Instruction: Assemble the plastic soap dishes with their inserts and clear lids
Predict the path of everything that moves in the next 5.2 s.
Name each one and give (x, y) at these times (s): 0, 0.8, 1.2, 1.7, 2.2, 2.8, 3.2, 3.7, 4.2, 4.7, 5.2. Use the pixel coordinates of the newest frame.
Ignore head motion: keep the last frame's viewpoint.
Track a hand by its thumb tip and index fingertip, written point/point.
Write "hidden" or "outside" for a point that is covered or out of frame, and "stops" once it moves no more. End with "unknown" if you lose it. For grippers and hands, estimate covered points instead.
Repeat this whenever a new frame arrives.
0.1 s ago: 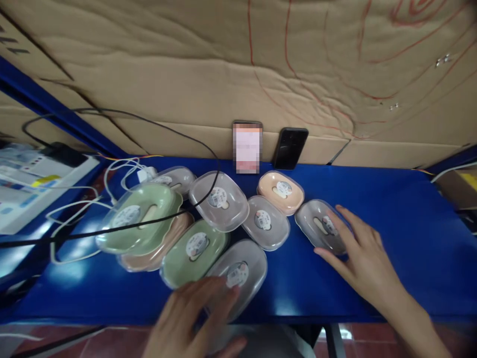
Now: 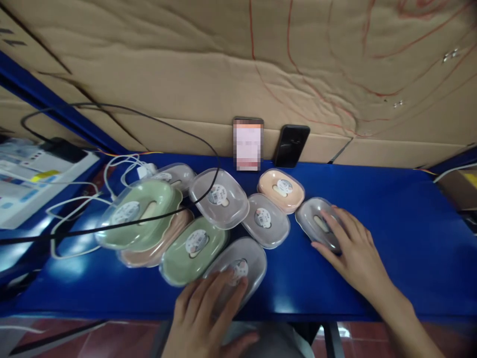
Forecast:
grey soap dish: (238, 275) (277, 283) (277, 283) (277, 283) (272, 290) (273, 296) (270, 287) (268, 258) (365, 238) (362, 257) (362, 257)
grey soap dish: (265, 221) (267, 216) (278, 216) (281, 214) (280, 217) (282, 212) (282, 212) (282, 212) (282, 212) (281, 214) (309, 227)
grey soap dish: (320, 224) (333, 201) stops
grey soap dish: (219, 199) (219, 199) (218, 188) (219, 179) stops
clear lid with sticker: (238, 271) (276, 278) (276, 278) (276, 278) (272, 268) (265, 247) (308, 252) (320, 265) stops
clear lid with sticker: (264, 218) (268, 213) (280, 214) (283, 212) (280, 210) (282, 204) (282, 204) (282, 204) (282, 204) (282, 202) (281, 189)
clear lid with sticker: (323, 221) (336, 198) stops
clear lid with sticker: (218, 195) (218, 195) (218, 183) (221, 172) stops
cream soap dish insert: hidden hidden hidden hidden hidden hidden hidden (239, 266) (255, 268) stops
left hand: (243, 316)/(239, 286) (234, 242)/(248, 224) (229, 202)/(226, 182) (277, 282)/(275, 240) (275, 299)/(279, 261) (271, 330)/(276, 318) (266, 322)/(273, 308) (251, 290)/(265, 287) (249, 285)/(254, 284) (254, 278)/(257, 273) (255, 286)/(253, 281)
right hand: (321, 242)/(325, 211) (270, 248)/(269, 221) (282, 235)/(276, 213) (286, 235)/(280, 214) (299, 232)/(286, 223) (290, 273)/(278, 254) (332, 272)/(317, 248) (294, 287)/(284, 269) (379, 269)/(377, 249) (284, 234)/(279, 213) (323, 251)/(312, 233)

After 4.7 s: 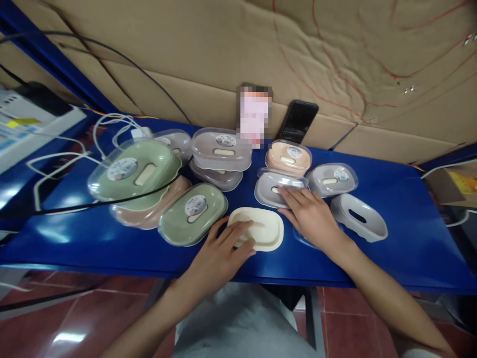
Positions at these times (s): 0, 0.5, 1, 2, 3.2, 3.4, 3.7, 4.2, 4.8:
grey soap dish: (280, 191) (308, 202) (352, 206) (350, 202) stops
grey soap dish: (332, 180) (332, 180) (332, 180) (329, 170) (330, 167) (333, 168) stops
green soap dish: (193, 214) (193, 214) (193, 214) (223, 220) (229, 209) (221, 213) (207, 218) (237, 214) (231, 208)
clear lid with sticker: (282, 180) (282, 166) stops
clear lid with sticker: (335, 177) (335, 177) (335, 177) (334, 165) (356, 158) stops
clear lid with sticker: (195, 207) (195, 207) (195, 207) (224, 207) (229, 198) (227, 196) (229, 194) stops
cream soap dish insert: (256, 229) (253, 233) (263, 242) stops
cream soap dish insert: hidden hidden hidden hidden hidden (228, 226) (228, 226) (228, 226) (208, 225)
left hand: (250, 246)/(253, 242) (250, 252)/(248, 248) (237, 248)/(248, 241) (214, 220)/(215, 207) (223, 228)/(227, 221) (208, 233)/(216, 223) (186, 240)/(191, 230) (224, 238)/(231, 221) (222, 241)/(220, 210)
right hand: (281, 209)/(278, 190) (317, 225)/(310, 207) (348, 232)/(347, 215) (333, 171)/(331, 160) (332, 173)/(324, 165) (351, 170)/(338, 161) (306, 242)/(291, 226) (306, 241)/(298, 224) (252, 210)/(236, 191)

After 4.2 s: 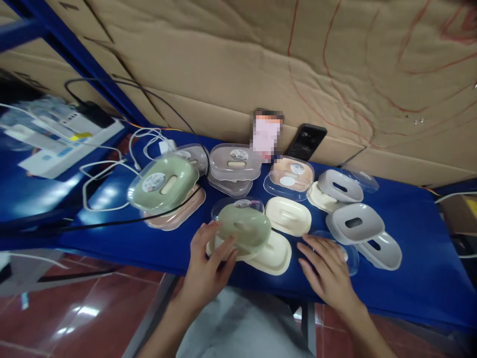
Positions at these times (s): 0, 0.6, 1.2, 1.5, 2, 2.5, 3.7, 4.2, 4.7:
green soap dish: (242, 229) (237, 221) stops
green soap dish: (164, 185) (164, 185) (152, 185) (150, 187) (159, 182) (160, 192) (166, 196) (164, 193) (169, 196)
grey soap dish: (235, 163) (235, 163) (230, 158) (233, 158) (233, 158) (233, 158) (217, 165) (207, 168) (194, 146)
clear lid with sticker: (157, 183) (157, 183) (142, 183) (140, 184) (152, 181) (151, 191) (159, 192) (157, 189) (160, 193)
clear lid with sticker: (237, 156) (237, 156) (231, 154) (235, 151) (235, 151) (235, 151) (221, 159) (212, 158) (202, 140)
cream soap dish insert: (227, 247) (222, 238) (225, 233) stops
black cable: (127, 222) (127, 222) (127, 222) (44, 267) (49, 275) outside (35, 279) stops
left hand: (229, 248)/(236, 235) (227, 250)/(228, 224) (169, 220)/(160, 204) (127, 264)/(133, 263) (154, 212)/(134, 188) (162, 215)/(138, 196) (160, 212)/(147, 191) (154, 208)/(148, 189) (156, 211)/(154, 192)
right hand: (304, 258)/(297, 244) (256, 225)/(243, 207) (237, 174)/(228, 149) (194, 195)/(167, 178) (111, 240)/(103, 226) outside (218, 182)/(214, 156) (207, 179)/(202, 155) (197, 153)/(195, 132)

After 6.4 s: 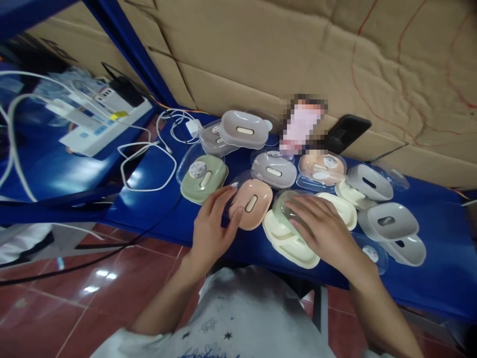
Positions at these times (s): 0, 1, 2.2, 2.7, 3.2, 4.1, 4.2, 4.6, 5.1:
green soap dish: (292, 211) (307, 227) (314, 226) (314, 226) (310, 228) (307, 223) stops
grey soap dish: (244, 129) (244, 129) (244, 129) (244, 129) (244, 129) (244, 129) (244, 129) (244, 129) (256, 144)
peach soap dish: (323, 166) (323, 166) (326, 169) (326, 169) (324, 168) (321, 180) (322, 181) (344, 185) (335, 188)
clear lid with sticker: (295, 202) hidden (310, 206) stops
cream soap dish insert: (277, 227) (277, 227) (288, 223) (288, 224) (284, 223) stops
left hand: (239, 207)/(237, 189) (256, 224)/(258, 215) (287, 252)/(299, 243) (298, 258)/(309, 246) (301, 257)/(302, 252) (302, 251)/(302, 249) (302, 251)/(303, 248) (279, 223)/(294, 214) (247, 151)/(246, 129)
right hand: (291, 222)/(282, 205) (277, 177)/(273, 171) (335, 174)/(328, 161) (330, 188)/(318, 175) (325, 176)/(318, 171) (318, 180)/(316, 178) (325, 176)/(320, 177) (357, 196)/(342, 188) (342, 203)/(327, 192)

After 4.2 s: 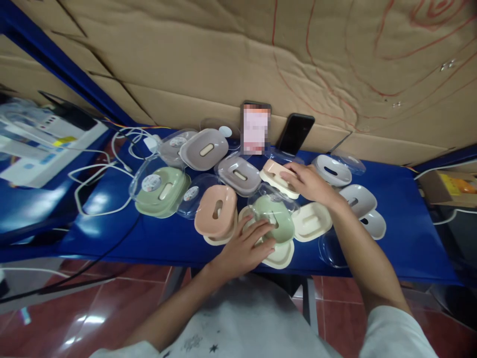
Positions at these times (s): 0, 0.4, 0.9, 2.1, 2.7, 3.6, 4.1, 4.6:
grey soap dish: (205, 149) (205, 149) (213, 151) (269, 174) (263, 163) (257, 152) stops
grey soap dish: (176, 148) (176, 148) (176, 148) (176, 148) (190, 143) (187, 146) (186, 146) (196, 153)
peach soap dish: (281, 176) (295, 177) (288, 181) hidden (291, 185) stops
clear lid with sticker: (177, 142) (177, 142) (177, 142) (177, 142) (185, 139) (178, 136) (167, 127) (181, 131)
cream soap dish insert: hidden hidden hidden (223, 176) (226, 174) (220, 166) stops
left hand: (271, 247)/(272, 243) (238, 223)/(247, 211) (204, 159)/(199, 137) (206, 185)/(209, 168) (200, 154)/(184, 129) (175, 132)/(176, 136) (167, 124)/(169, 128) (153, 108)/(165, 118)
right hand: (281, 172)/(281, 173) (306, 185)/(296, 180) (294, 194)/(282, 186) (269, 194)/(259, 182) (223, 172)/(220, 171) (195, 156)/(189, 151) (184, 161)/(181, 150) (188, 151)/(189, 156)

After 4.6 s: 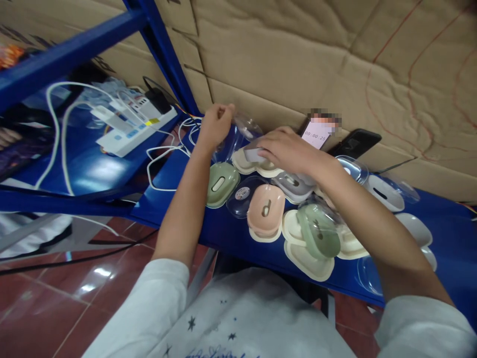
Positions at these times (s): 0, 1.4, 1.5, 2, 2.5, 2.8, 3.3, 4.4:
green soap dish: (318, 231) (317, 230) (320, 228) (325, 230) (346, 241) (324, 292) (308, 269) (299, 263)
green soap dish: (221, 184) (233, 185) (233, 188) stops
grey soap dish: (256, 151) (280, 152) stops
clear lid with sticker: (322, 212) (322, 212) (322, 212) (322, 212) (322, 212) (322, 212) (322, 212) (315, 226)
clear lid with sticker: (244, 128) (250, 139) stops
cream soap dish insert: (309, 262) (309, 262) (309, 262) (309, 262) (312, 264) (287, 261) hidden (298, 262)
left hand: (231, 104)/(235, 114) (229, 204)/(234, 189) (229, 206)/(234, 194) (283, 276)/(298, 272) (303, 274)/(300, 269) (294, 288)/(290, 284) (288, 286)/(293, 285) (280, 278)/(286, 271)
right hand: (258, 149)/(253, 153) (318, 261)/(320, 242) (328, 258)/(325, 243) (323, 278)/(329, 262) (361, 269)/(366, 253) (343, 330)/(343, 314) (325, 305)/(321, 290) (320, 249)/(322, 225)

